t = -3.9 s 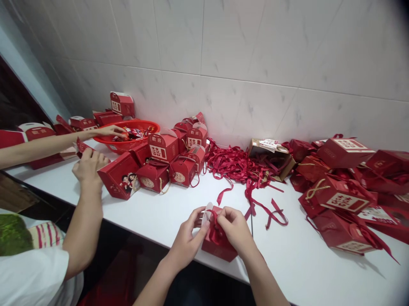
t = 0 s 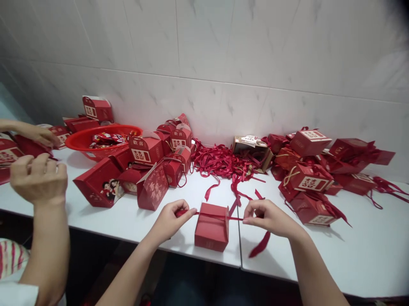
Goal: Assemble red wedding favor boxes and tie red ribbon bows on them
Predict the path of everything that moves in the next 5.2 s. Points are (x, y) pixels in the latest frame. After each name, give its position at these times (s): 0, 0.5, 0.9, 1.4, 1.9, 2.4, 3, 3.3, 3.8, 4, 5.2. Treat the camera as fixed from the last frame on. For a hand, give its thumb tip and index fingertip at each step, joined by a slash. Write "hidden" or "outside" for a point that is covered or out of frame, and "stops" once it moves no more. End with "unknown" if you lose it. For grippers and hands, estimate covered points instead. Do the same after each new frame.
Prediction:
small red favor box with rounded flaps: (212, 227) (208, 240) (208, 239) (208, 238) (210, 237) (210, 235) (209, 239) (211, 246) (207, 250) (208, 248) (214, 246)
long red satin ribbon: (213, 217) (208, 223) (209, 228) (209, 225) (210, 224) (210, 223) (209, 227) (213, 230) (209, 231) (209, 231) (222, 195)
left hand: (195, 209)/(186, 218) (192, 215)/(182, 226) (187, 223)/(181, 231) (186, 244)/(184, 257) (186, 226)/(188, 211) (174, 228)/(171, 226) (162, 201)/(163, 202) (180, 183)/(183, 184) (193, 176)/(194, 185) (196, 173)/(199, 180) (219, 196)/(215, 213)
right hand: (241, 220)/(247, 221) (233, 221)/(241, 230) (230, 224)/(238, 235) (239, 238)/(239, 255) (233, 228)/(226, 221) (259, 225)/(259, 215) (270, 223)/(271, 222) (252, 195)/(255, 199) (252, 175)/(252, 177) (249, 173)/(254, 173) (231, 192)/(221, 200)

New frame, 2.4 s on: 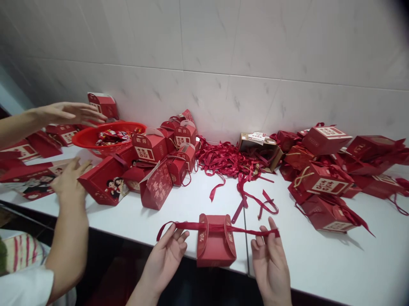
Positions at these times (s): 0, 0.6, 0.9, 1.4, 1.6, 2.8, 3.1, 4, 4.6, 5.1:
small red favor box with rounded flaps: (215, 241) (214, 249) (217, 261) (212, 266) (214, 265) (221, 262) (220, 262) (220, 245) (217, 241) (219, 261)
long red satin ribbon: (215, 228) (215, 236) (219, 242) (215, 244) (215, 245) (229, 203) (216, 208) (219, 227) (217, 228) (217, 247)
left hand: (177, 231)/(174, 230) (163, 206)/(164, 206) (182, 188)/(185, 188) (197, 180)/(197, 189) (200, 178)/(203, 184) (226, 204)/(222, 222) (216, 191)/(214, 217) (189, 229)/(185, 227) (197, 221)/(192, 221) (206, 248)/(204, 267)
right hand: (269, 232)/(269, 220) (283, 234)/(284, 232) (264, 203)/(267, 206) (265, 181)/(264, 181) (262, 179)/(266, 178) (240, 200)/(228, 207) (242, 210)/(219, 203) (268, 227)/(264, 211) (249, 230)/(257, 231) (238, 236)/(245, 255)

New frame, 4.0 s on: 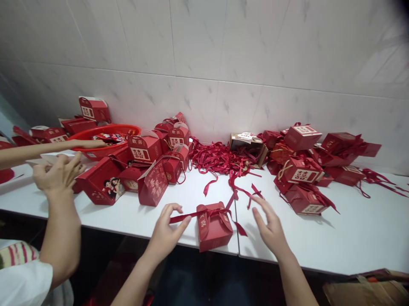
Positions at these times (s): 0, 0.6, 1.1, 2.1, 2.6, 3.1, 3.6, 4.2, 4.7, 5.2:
small red favor box with rounded flaps: (213, 227) (211, 225) (212, 238) (212, 233) (210, 228) (206, 230) (336, 89) hidden hidden hidden
long red satin ribbon: (212, 212) (211, 214) (211, 227) (214, 219) (211, 219) (207, 220) (349, 77) hidden hidden hidden
short dark red handle strap: (230, 202) (230, 202) (230, 202) (230, 202) (230, 202) (230, 202) (230, 202) (226, 197) (224, 209) (219, 212)
left hand: (186, 215)/(182, 215) (193, 209)/(188, 210) (201, 226)/(200, 244) (208, 221)/(217, 224) (194, 217)/(197, 222) (190, 212)/(192, 218) (191, 207)/(191, 193) (220, 217)/(226, 206) (213, 216)/(215, 217) (198, 213)/(199, 209)
right hand: (253, 209)/(250, 197) (238, 214)/(244, 214) (228, 218)/(234, 232) (217, 224)/(216, 223) (230, 220)/(231, 219) unknown

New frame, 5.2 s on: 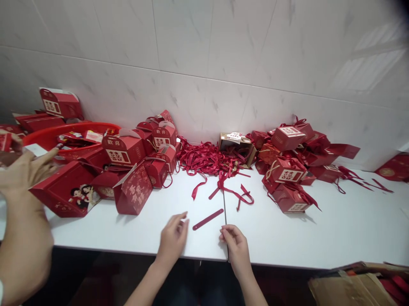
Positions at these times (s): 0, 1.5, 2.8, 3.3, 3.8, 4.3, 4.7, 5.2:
red floral-patterned pouch box: (134, 190) (171, 225) (192, 205) (189, 206) (189, 206) (191, 210) (192, 215) (191, 220)
short dark red handle strap: (208, 219) hidden (219, 271) (206, 291) (188, 280) (183, 225) (182, 224) (175, 225)
left hand: (185, 222)/(187, 217) (160, 217)/(160, 218) (187, 212)/(188, 203) (211, 249)/(217, 252) (191, 222)/(189, 211) (186, 202)/(187, 200) (188, 203)/(189, 207) (189, 210)/(189, 212)
right hand: (223, 229)/(221, 230) (202, 218)/(203, 196) (235, 236)/(226, 237) (218, 260)/(212, 265) (213, 235)/(202, 246) (197, 207)/(195, 206) stops

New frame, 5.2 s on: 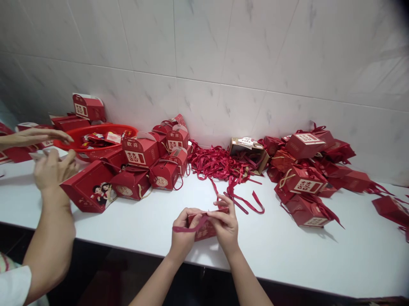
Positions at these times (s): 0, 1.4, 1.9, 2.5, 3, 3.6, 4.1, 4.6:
red floral-patterned pouch box: (206, 226) (216, 242) (213, 246) (212, 247) (213, 242) (208, 240) (212, 263) (306, 144)
short dark red handle strap: (189, 229) (195, 232) (196, 245) (198, 255) (206, 273) (206, 259) (207, 249) (367, 131)
left hand: (201, 214)/(201, 217) (196, 231)/(204, 218) (202, 235)/(211, 226) (206, 249)/(215, 246) (210, 265)/(211, 239) (199, 257)/(208, 237) (207, 247)/(207, 230) (173, 226)/(154, 202)
right hand: (210, 214)/(209, 212) (220, 233)/(228, 235) (215, 245)/(224, 244) (215, 247)/(225, 245) (218, 261)/(229, 264) (219, 253)/(214, 246) (221, 251)/(220, 246) (332, 168)/(322, 165)

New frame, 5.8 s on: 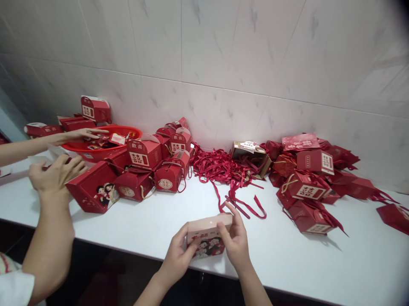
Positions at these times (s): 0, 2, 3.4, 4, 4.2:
red and cream pouch box with couple picture: (208, 237) hidden (229, 264) (215, 239) (215, 237)
short dark red handle strap: hidden hidden (233, 240) (242, 215) (240, 236)
right hand: (220, 223)/(226, 203) (249, 175)/(249, 174) (235, 242)/(235, 244) (253, 222)/(253, 220) (238, 235)/(236, 234)

